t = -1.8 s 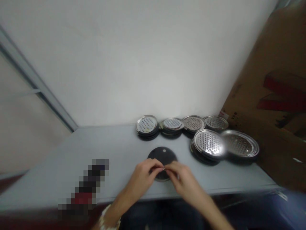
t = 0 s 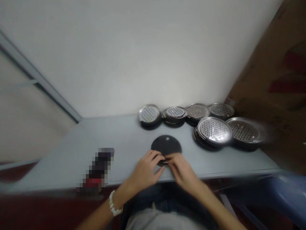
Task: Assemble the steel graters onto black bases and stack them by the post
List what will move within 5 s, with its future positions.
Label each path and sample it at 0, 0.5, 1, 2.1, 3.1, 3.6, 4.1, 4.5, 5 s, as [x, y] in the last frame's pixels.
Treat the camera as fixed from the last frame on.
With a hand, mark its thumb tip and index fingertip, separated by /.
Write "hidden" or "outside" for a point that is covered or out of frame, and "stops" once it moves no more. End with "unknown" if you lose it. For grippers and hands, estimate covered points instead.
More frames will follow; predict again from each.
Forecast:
steel grater fitted on black base: [166, 149] [149, 139] [80, 127] [77, 125] stops
round black base: [151, 119] [151, 119] [151, 119] [151, 119] [147, 120] [147, 124] [163, 150] [171, 152] [178, 148]
perforated steel grater disc: [149, 114] [149, 114] [149, 114] [149, 115] [142, 116] [143, 121] [154, 146] [145, 151] [139, 148]
left hand: [163, 167]/[166, 161] [139, 142]/[137, 136] [81, 127]/[81, 128] [143, 115]/[142, 115] [138, 124]/[138, 123] [140, 130]/[140, 126] [147, 155]/[145, 150] [135, 153]/[134, 144] [138, 146]/[134, 141]
right hand: [171, 164]/[167, 166] [170, 155]/[166, 149] [175, 154]/[173, 155] [177, 149]/[176, 153] [177, 149]/[176, 154] [177, 148]/[176, 153] [171, 162]/[167, 156] [179, 152]/[178, 150] [176, 148]/[175, 138]

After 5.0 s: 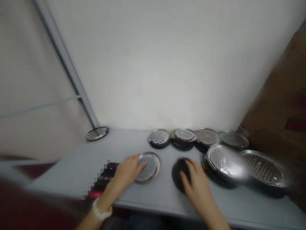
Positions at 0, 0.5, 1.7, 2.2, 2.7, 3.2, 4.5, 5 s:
perforated steel grater disc: [147, 167] [147, 166] [139, 161] [139, 162] [138, 161] [141, 160] [153, 176] [153, 176]
perforated steel grater disc: hidden hidden [158, 176] [170, 173] [183, 165] [189, 165] [187, 156] [187, 157]
left hand: [146, 164]/[143, 159] [155, 177]/[153, 152] [149, 166]/[144, 150] [149, 167]/[149, 153] [146, 173]/[145, 154] [148, 168]/[143, 149] [156, 197]/[159, 167] [158, 184]/[158, 166]
right hand: [183, 174]/[184, 162] [179, 183]/[176, 173] [171, 188]/[167, 183] [186, 180]/[185, 178] [194, 171]/[198, 181] [199, 165]/[204, 178] [198, 170]/[200, 165] [198, 169]/[199, 167]

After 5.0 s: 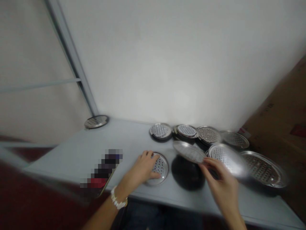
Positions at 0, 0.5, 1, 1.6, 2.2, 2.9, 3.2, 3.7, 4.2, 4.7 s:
perforated steel grater disc: [155, 168] [154, 169] [155, 170] [156, 170] [150, 161] stops
perforated steel grater disc: [190, 152] [187, 155] [187, 155] [182, 158] [179, 162] [179, 163] [178, 166] stops
left hand: [159, 176]/[160, 158] [148, 157]/[152, 155] [152, 162]/[154, 156] [154, 165]/[150, 161] [144, 158]/[143, 158] [150, 167]/[153, 152] [149, 164]/[154, 149] [151, 164]/[154, 150] [152, 165]/[154, 148] [151, 167]/[154, 150]
right hand: [202, 165]/[203, 163] [200, 166]/[201, 163] [200, 167]/[201, 163] [195, 170]/[195, 167] [191, 171]/[190, 170] [178, 181]/[172, 172] [154, 197]/[148, 176] [152, 199]/[149, 179] stops

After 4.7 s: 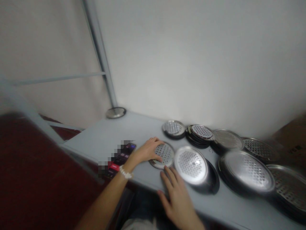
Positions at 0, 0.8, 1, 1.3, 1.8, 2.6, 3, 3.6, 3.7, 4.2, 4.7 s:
perforated steel grater disc: [162, 155] [161, 156] [161, 155] [160, 155] [160, 156] [155, 162] [155, 162] hidden hidden hidden hidden
perforated steel grater disc: [191, 165] [191, 165] [191, 165] [191, 165] [191, 165] [181, 144] [162, 151] [159, 159] stops
left hand: [162, 161]/[166, 145] [161, 162]/[164, 147] [161, 157]/[165, 146] [154, 145]/[160, 143] [156, 145]/[157, 148] [164, 141]/[166, 135] [159, 139]/[158, 137] [157, 147]/[154, 145] [156, 149]/[153, 145] [157, 149]/[156, 147] [160, 145]/[159, 144]
right hand: [161, 191]/[160, 173] [161, 190]/[161, 172] [161, 190]/[162, 170] [162, 190]/[161, 171] [165, 189]/[163, 171] [199, 153]/[198, 153] [170, 164]/[176, 155] [161, 173]/[169, 159] [160, 174]/[168, 159] [164, 172]/[168, 157] [159, 176]/[169, 152]

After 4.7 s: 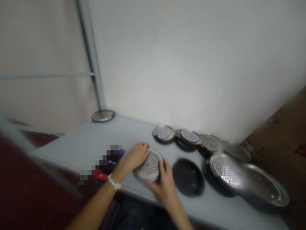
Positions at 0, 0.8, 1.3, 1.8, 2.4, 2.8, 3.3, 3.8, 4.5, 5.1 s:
round black base: [188, 177] [188, 177] [188, 177] [188, 177] [188, 177] [188, 177] [184, 176] [178, 172] stops
perforated steel grater disc: [149, 165] [149, 164] [148, 163] [147, 162] [147, 162] [147, 162] [149, 163] [151, 162] [147, 165] [166, 165]
left hand: [150, 151]/[149, 150] [151, 173]/[153, 148] [149, 168]/[150, 147] [170, 167]/[172, 158] [178, 170]/[179, 169] [164, 166]/[164, 167] [150, 181]/[156, 149] [153, 178]/[157, 147] [153, 151]/[151, 147] [157, 155]/[158, 150]
right hand: [149, 183]/[159, 158] [167, 165]/[169, 154] [195, 154]/[197, 149] unknown

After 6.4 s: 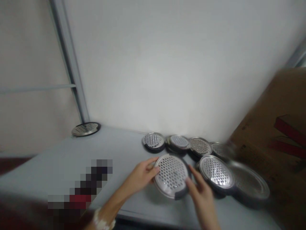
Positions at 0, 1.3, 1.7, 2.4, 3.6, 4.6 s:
round black base: [174, 177] [178, 186] [176, 186] [176, 183] [173, 181] [174, 184]
left hand: [162, 168]/[163, 159] [153, 179]/[157, 181] [160, 192]/[164, 173] [157, 180]/[159, 179] [144, 172]/[149, 174] [172, 190]/[171, 192]
right hand: [187, 176]/[189, 166] [186, 178]/[185, 173] [173, 207]/[176, 174] [172, 197]/[175, 173] [187, 184]/[184, 176] [168, 193]/[161, 191]

